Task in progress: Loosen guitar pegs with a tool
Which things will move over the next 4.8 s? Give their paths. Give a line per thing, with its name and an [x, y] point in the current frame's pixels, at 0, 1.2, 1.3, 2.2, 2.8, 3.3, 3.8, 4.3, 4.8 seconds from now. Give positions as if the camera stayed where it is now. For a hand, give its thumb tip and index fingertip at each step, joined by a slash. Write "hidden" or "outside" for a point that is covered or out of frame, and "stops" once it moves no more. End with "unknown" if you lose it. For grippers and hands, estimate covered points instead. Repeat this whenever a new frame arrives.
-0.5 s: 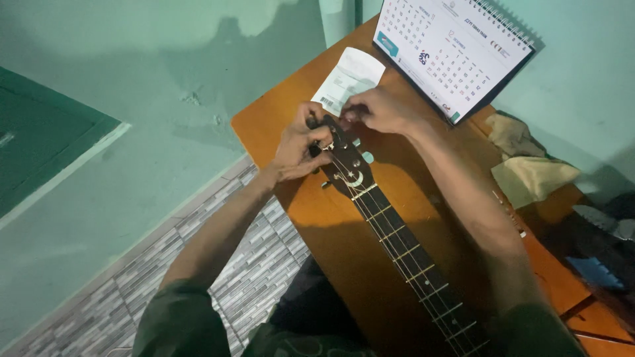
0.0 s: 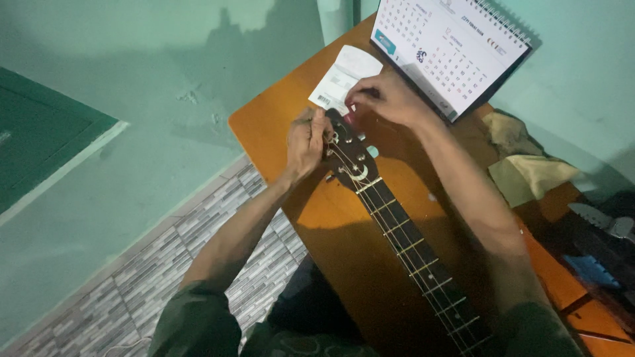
red plastic string winder: [350, 114] [355, 113] [360, 121] [361, 120] [362, 121] [355, 116] [364, 126] [353, 116] [359, 125]
right hand: [352, 101]/[347, 102] [362, 107]/[354, 108] [372, 114]/[371, 120] [369, 117]/[370, 122] [371, 109]/[370, 116] [362, 111]/[361, 115] [365, 123]/[384, 133] [359, 101]/[356, 109] [371, 125]/[379, 136]

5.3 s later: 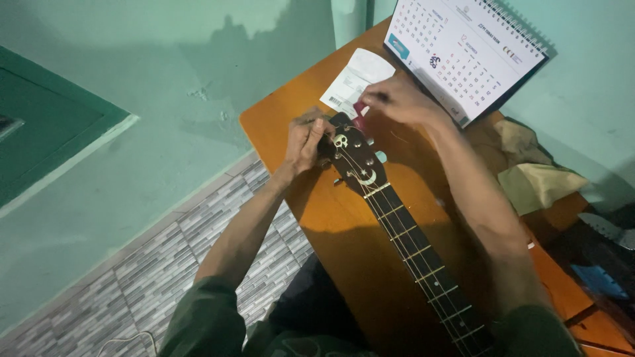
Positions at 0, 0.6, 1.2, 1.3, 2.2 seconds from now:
red plastic string winder: [359, 115] [362, 115] [371, 123] [360, 116] [368, 125]
right hand: [363, 101]/[363, 106] [371, 105]/[372, 115] [377, 109]/[385, 124] [366, 102]/[366, 109] [378, 121]/[387, 133]

